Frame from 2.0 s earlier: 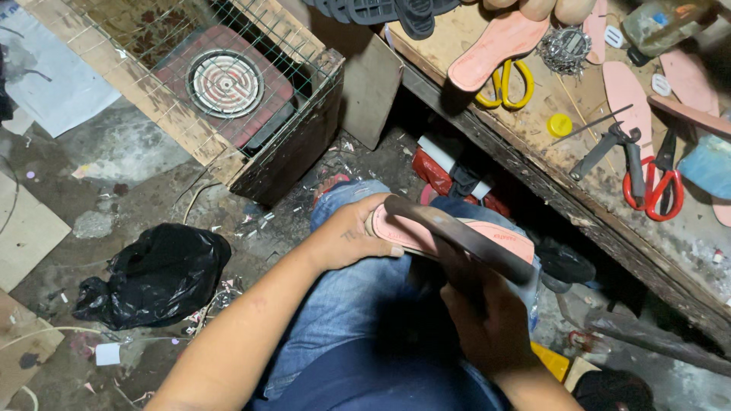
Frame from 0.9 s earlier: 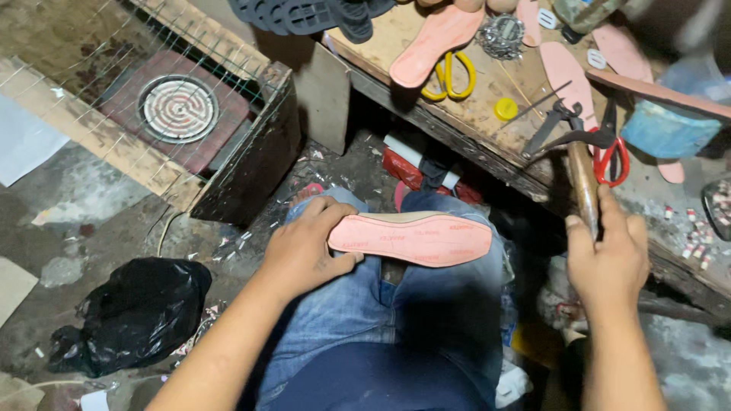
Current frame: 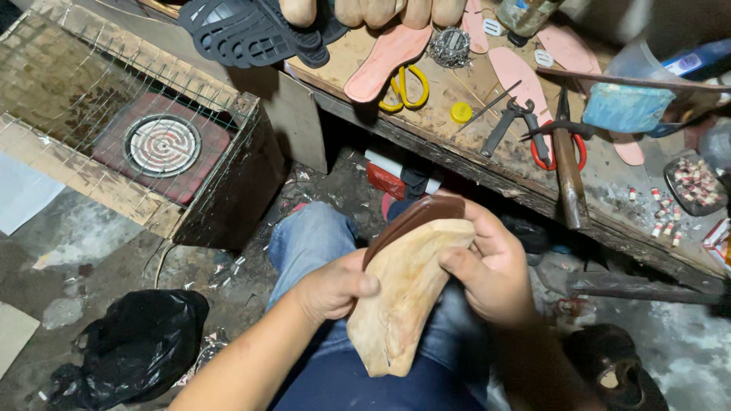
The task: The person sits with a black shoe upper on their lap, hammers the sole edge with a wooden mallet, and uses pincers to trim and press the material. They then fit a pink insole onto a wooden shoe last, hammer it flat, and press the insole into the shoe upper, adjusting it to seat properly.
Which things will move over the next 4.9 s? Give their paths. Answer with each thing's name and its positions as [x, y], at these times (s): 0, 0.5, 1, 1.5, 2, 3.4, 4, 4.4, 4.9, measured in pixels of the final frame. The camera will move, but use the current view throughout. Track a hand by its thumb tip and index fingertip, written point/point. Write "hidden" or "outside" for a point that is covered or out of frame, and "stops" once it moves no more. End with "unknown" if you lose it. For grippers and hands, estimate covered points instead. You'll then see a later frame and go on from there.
wooden shoe last with pink insole: [405, 285] [394, 291] [381, 250] [368, 256] [386, 285] [387, 215] [322, 236] [346, 285] [344, 285]
wooden-handled cobbler's hammer: [568, 171] [568, 171] [568, 171] [568, 171] [568, 171] [503, 299] [453, 328] [462, 335] [462, 335]
left hand: [369, 270]/[421, 254] [351, 230]/[424, 248] [356, 202]/[404, 208] [343, 211]/[389, 221] [362, 210]/[377, 219] [336, 185]/[344, 192] [291, 168]/[316, 164] [361, 245]/[369, 214] [332, 217]/[367, 223]
right hand: [445, 251]/[441, 202] [426, 231]/[428, 216] [377, 182]/[366, 201] [369, 190]/[365, 215] [361, 193]/[355, 202] [478, 307]/[482, 314] [463, 339]/[468, 321] [387, 229]/[387, 199] [382, 239]/[385, 228]

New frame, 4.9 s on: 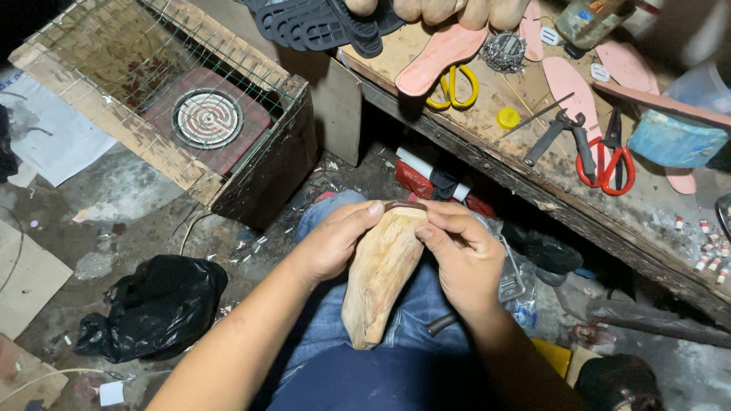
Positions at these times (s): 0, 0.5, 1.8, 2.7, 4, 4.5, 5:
wooden shoe last with pink insole: [380, 272] [389, 276] [419, 233] [420, 217] [421, 234] stops
wooden-handled cobbler's hammer: [448, 323] [448, 323] [448, 323] [448, 323] [448, 323] [448, 323] [523, 335]
left hand: [378, 205]/[410, 215] [386, 216]/[411, 215] [454, 277]/[471, 245] [452, 257]/[468, 222] [469, 264]/[473, 241] [471, 254]/[473, 247] [472, 250]/[467, 248]
right hand: [424, 232]/[429, 222] [419, 247]/[420, 215] [481, 272]/[488, 255] [493, 89]/[501, 82] [480, 254]/[486, 248] [487, 268]/[483, 253] [487, 376]/[493, 374]

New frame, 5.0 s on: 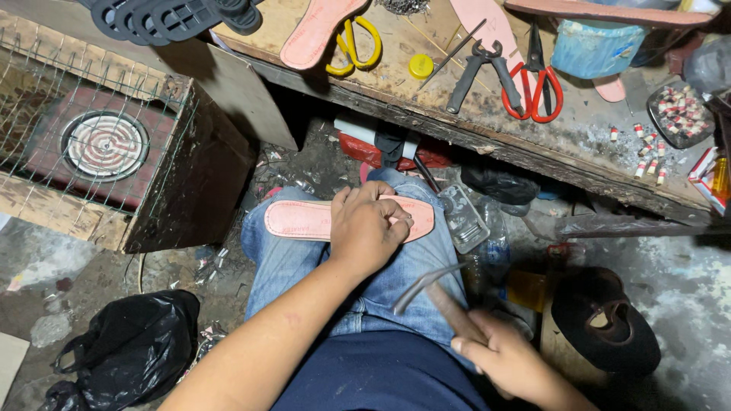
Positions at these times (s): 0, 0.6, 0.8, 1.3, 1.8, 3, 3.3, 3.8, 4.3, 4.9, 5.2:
wooden shoe last with pink insole: [348, 219] [350, 218] [350, 218] [351, 221] [350, 219] [358, 227] [352, 260] [370, 271] [352, 245] outside [2, 263]
wooden-handled cobbler's hammer: [455, 314] [458, 256] [458, 253] [459, 255] [455, 257] [554, 120] [554, 119] [553, 132] stops
left hand: [405, 224]/[400, 222] [405, 222]/[401, 221] [408, 223]/[401, 219] [403, 253]/[397, 224] [401, 250]/[393, 219] [351, 208]/[357, 181] [336, 230]/[348, 208] [365, 248]/[367, 227] [288, 286]/[303, 246] outside outside/[5, 285]
right hand: [453, 340]/[460, 334] [449, 285]/[466, 251] [451, 283]/[469, 253] [450, 284]/[466, 259] [447, 289]/[459, 270] [538, 155]/[573, 133] [535, 157]/[574, 131] [413, 217]/[416, 184] [433, 223]/[427, 205] [415, 200]/[417, 194] [408, 193]/[411, 188]

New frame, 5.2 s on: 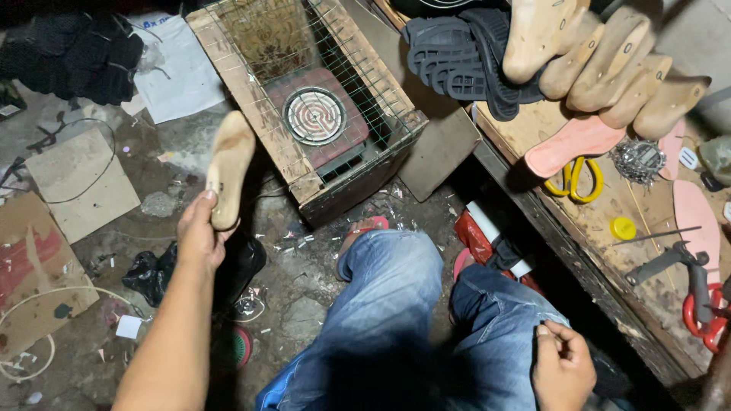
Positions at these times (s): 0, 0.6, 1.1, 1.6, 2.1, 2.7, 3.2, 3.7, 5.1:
wooden shoe last with pink insole: [228, 169] [296, 124] [294, 128] [299, 107] [297, 118] [287, 234] [479, 341] [476, 351] [540, 395]
black shoe upper with brown trim: outside outside outside outside outside outside outside outside [510, 328]
left hand: [211, 190]/[215, 183] [272, 152]/[276, 144] [269, 157]/[272, 153] [281, 128]/[282, 123] [268, 147]/[273, 141] [221, 271]/[259, 243] [426, 323]/[444, 299] [432, 341]/[448, 310] [478, 410]/[487, 339]
right hand: [542, 329]/[547, 327] [530, 313]/[535, 310] [530, 312]/[535, 310] [531, 309]/[536, 309] [526, 303]/[531, 303] [518, 328]/[521, 317] [550, 384]/[534, 382] outside outside

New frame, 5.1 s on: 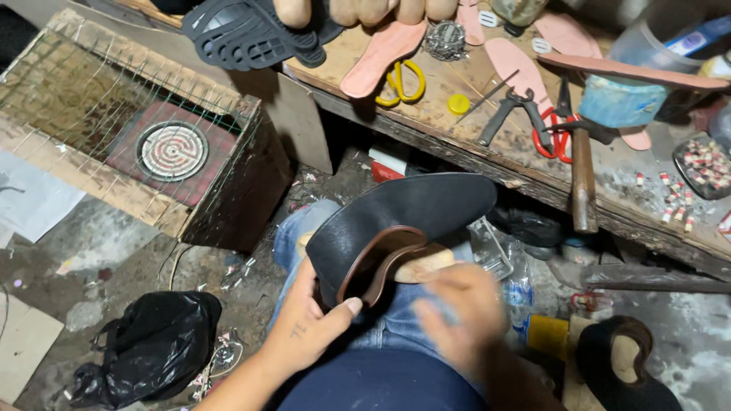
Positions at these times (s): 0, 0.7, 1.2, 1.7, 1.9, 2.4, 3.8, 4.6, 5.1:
wooden shoe last with pink insole: [400, 263] [376, 255] [372, 250] [368, 244] [367, 244] [369, 242] [369, 240] [366, 237] [362, 249]
black shoe upper with brown trim: [394, 228] [199, 166] [47, 251] [167, 172] [171, 174] [151, 166] [172, 172] [160, 168] [129, 192]
left hand: [357, 305]/[346, 245] [143, 236]/[180, 224] [37, 272]/[51, 278] [120, 192]/[148, 196] [122, 191]/[150, 196] [112, 185]/[142, 184] [128, 195]/[148, 195] [121, 193]/[136, 193] [81, 275]/[121, 252]
right hand: [423, 301]/[438, 278] [424, 265]/[439, 237] [418, 258]/[431, 235] [416, 248]/[426, 227] [415, 247]/[425, 226] [420, 246]/[426, 223] [417, 243]/[424, 222] [414, 239]/[421, 217] [421, 245]/[432, 214]

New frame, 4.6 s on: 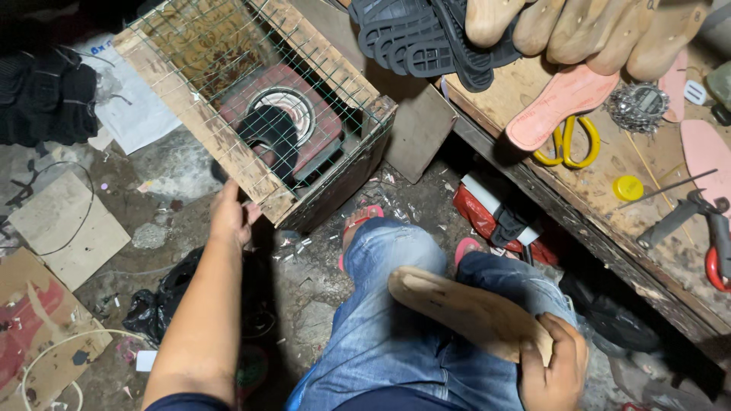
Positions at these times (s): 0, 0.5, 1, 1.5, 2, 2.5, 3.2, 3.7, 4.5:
wooden shoe last with pink insole: [471, 314] [482, 350] [480, 359] [468, 341] [471, 338] [469, 351] [487, 346] [487, 346] [511, 386]
black shoe upper with brown trim: [265, 140] [251, 197] [506, 358] [493, 350] [490, 347] [495, 348] [506, 353] [505, 354] [531, 372]
left hand: [233, 170]/[243, 170] [197, 288]/[234, 262] [421, 363]/[423, 320] [408, 299]/[402, 297] [418, 303]/[409, 295] [410, 324]/[412, 297] [436, 314]/[437, 308] [431, 306]/[443, 306] [442, 389]/[457, 344]
right hand: [527, 340]/[545, 320] [558, 378]/[584, 346] [596, 406]/[595, 388] [595, 386]/[589, 380] [577, 388]/[573, 387] [589, 401]/[592, 396] [581, 393]/[585, 389] [583, 394]/[585, 389] [635, 375]/[636, 372]

